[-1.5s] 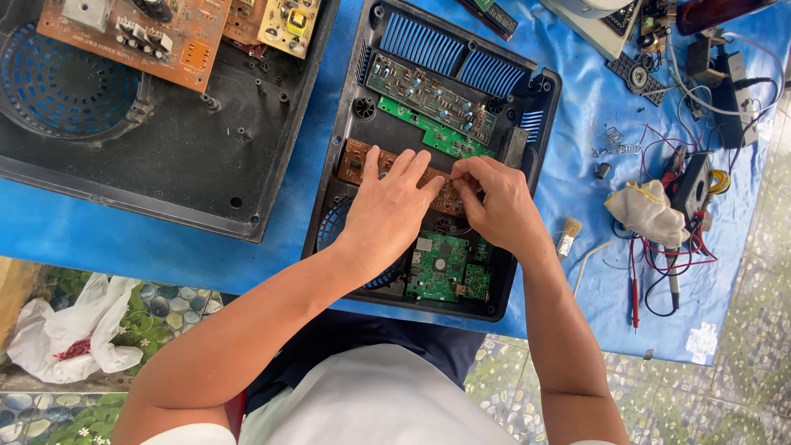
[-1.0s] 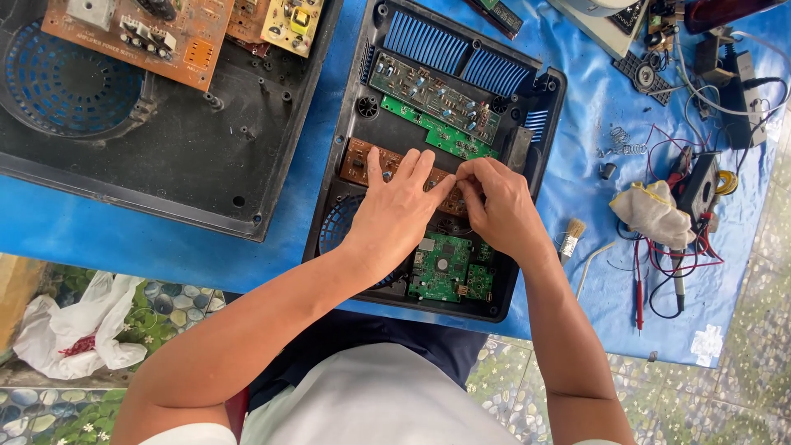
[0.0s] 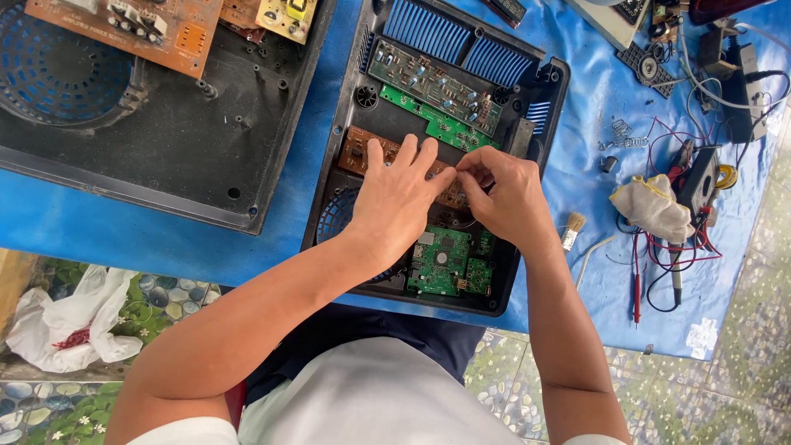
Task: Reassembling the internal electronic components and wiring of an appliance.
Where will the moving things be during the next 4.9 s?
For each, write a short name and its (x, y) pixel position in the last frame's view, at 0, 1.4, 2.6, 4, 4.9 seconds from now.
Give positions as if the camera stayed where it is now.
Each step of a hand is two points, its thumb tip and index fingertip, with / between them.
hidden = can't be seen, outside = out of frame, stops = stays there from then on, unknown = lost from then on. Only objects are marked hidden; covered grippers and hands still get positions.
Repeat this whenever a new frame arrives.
left hand: (424, 190)/(446, 176) (419, 189)/(431, 131) (414, 206)/(438, 162) (346, 219)/(358, 204) (364, 204)/(378, 185)
right hand: (462, 174)/(457, 168) (467, 170)/(459, 139) (495, 122)/(499, 94) (470, 227)/(463, 227) (473, 159)/(469, 152)

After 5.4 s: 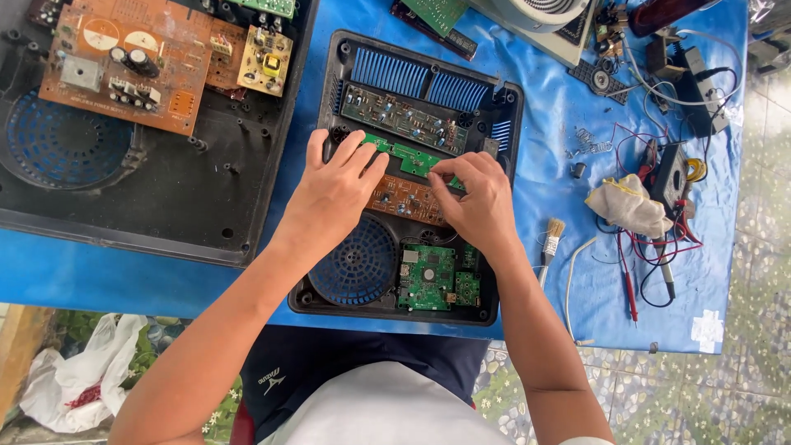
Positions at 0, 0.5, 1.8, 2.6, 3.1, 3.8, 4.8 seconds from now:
left hand: (366, 172)/(382, 159) (369, 156)/(378, 145) (376, 146)/(379, 141) (373, 151)/(375, 143) stops
right hand: (431, 172)/(432, 173) (457, 169)/(455, 171) (434, 169)/(434, 170) (427, 165)/(428, 167) (426, 165)/(427, 169) (429, 168)/(427, 169) (425, 167)/(421, 167)

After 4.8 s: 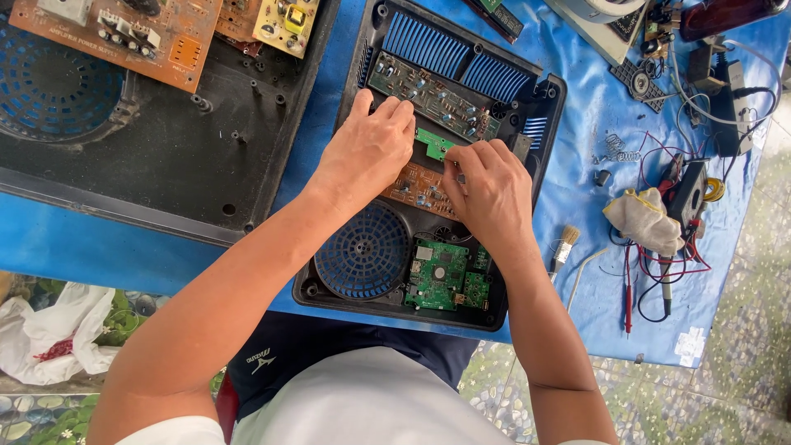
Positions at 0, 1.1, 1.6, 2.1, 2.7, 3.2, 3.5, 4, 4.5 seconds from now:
narrow green circuit board: (428, 141) (426, 142) (425, 142) (426, 142) (427, 142) (428, 143) (436, 153) (446, 150) (446, 150)
left hand: (397, 135)/(399, 129) (401, 137)/(400, 131) (397, 135)/(399, 130) (397, 136)/(398, 132) (401, 133)/(396, 135) (404, 132)/(397, 139) (400, 131)/(400, 136) (404, 138)/(415, 119) (406, 145)/(431, 127)
right hand: (454, 162)/(451, 162) (446, 164)/(440, 144) (442, 167)/(437, 150) (438, 165)/(436, 149) (450, 174)/(437, 159) (459, 179)/(435, 168) (478, 176)/(459, 154) (513, 166)/(506, 144) (487, 147)/(491, 121)

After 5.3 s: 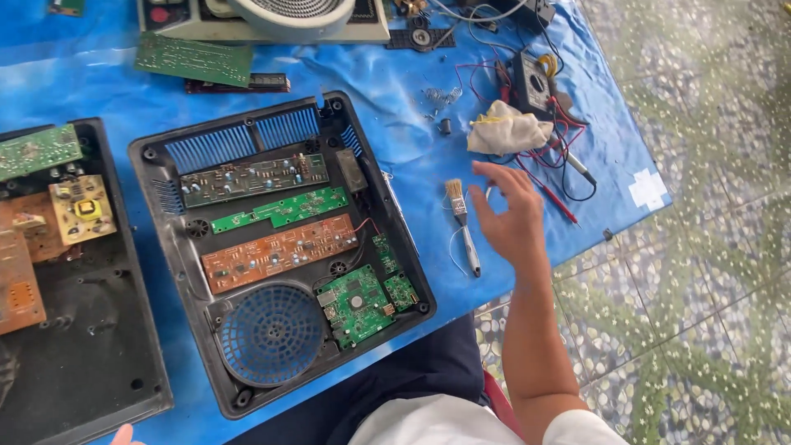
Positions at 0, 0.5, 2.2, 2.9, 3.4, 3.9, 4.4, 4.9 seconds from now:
short thin white wire: (393, 198) (393, 198) (398, 216) hidden hidden (381, 242) (364, 266) (347, 291)
left hand: (146, 420)/(159, 412) (248, 396)/(229, 360) unknown
right hand: (472, 188)/(473, 166) (443, 210)/(452, 189) (408, 277)/(406, 270) unknown

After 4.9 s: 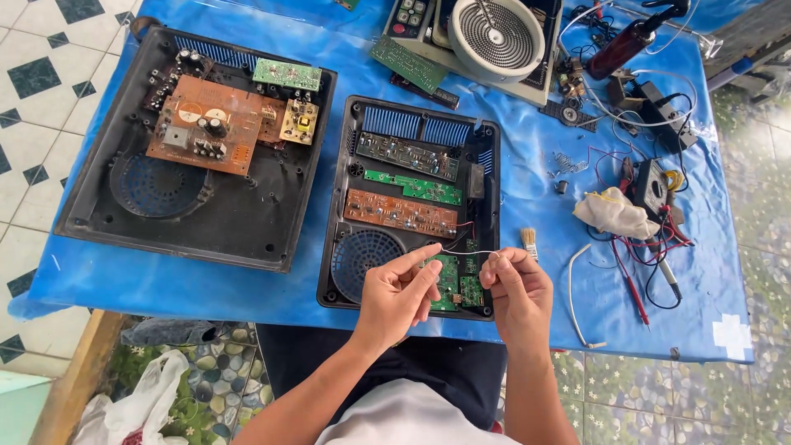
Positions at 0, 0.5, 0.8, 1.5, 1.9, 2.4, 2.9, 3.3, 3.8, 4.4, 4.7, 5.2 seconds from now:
short thin white wire: (467, 252) (459, 254) (398, 273) (421, 285) (461, 230) (411, 155) (402, 160) (404, 158) (405, 161) (403, 164) stops
left hand: (439, 268)/(441, 248) (425, 271)/(434, 262) (420, 284)/(426, 266) (430, 304)/(439, 289) (412, 291)/(418, 285) (394, 223)/(392, 205) (386, 203)/(388, 203) (388, 191)/(384, 182) (379, 191)/(380, 209) (375, 183)/(377, 188) (372, 175)/(375, 184) (371, 176)/(372, 183)
right hand: (500, 259)/(495, 264) (492, 262)/(487, 264) (469, 286)/(476, 255) (440, 298)/(440, 294) (465, 257)/(468, 268) (426, 174)/(424, 171) (421, 176)/(418, 172) (422, 173)/(417, 169) (420, 175)/(416, 171) (419, 177)/(416, 172) (420, 178)/(416, 173) (416, 175)/(410, 169)

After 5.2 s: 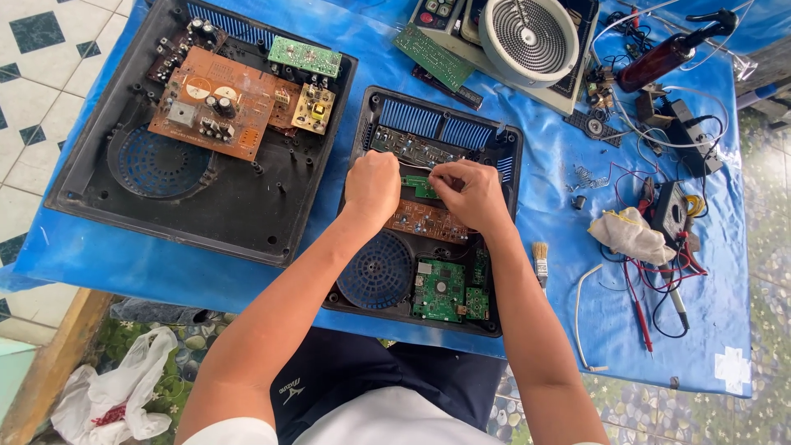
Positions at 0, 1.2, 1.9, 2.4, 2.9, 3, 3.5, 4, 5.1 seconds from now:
left hand: (386, 175)/(386, 182) (383, 176)/(388, 181) (384, 174)/(388, 182) (386, 175)/(389, 183) (389, 176)/(388, 185) (390, 177)/(389, 186) (389, 176)/(388, 188) (387, 181)/(386, 194) (372, 205)/(365, 196)

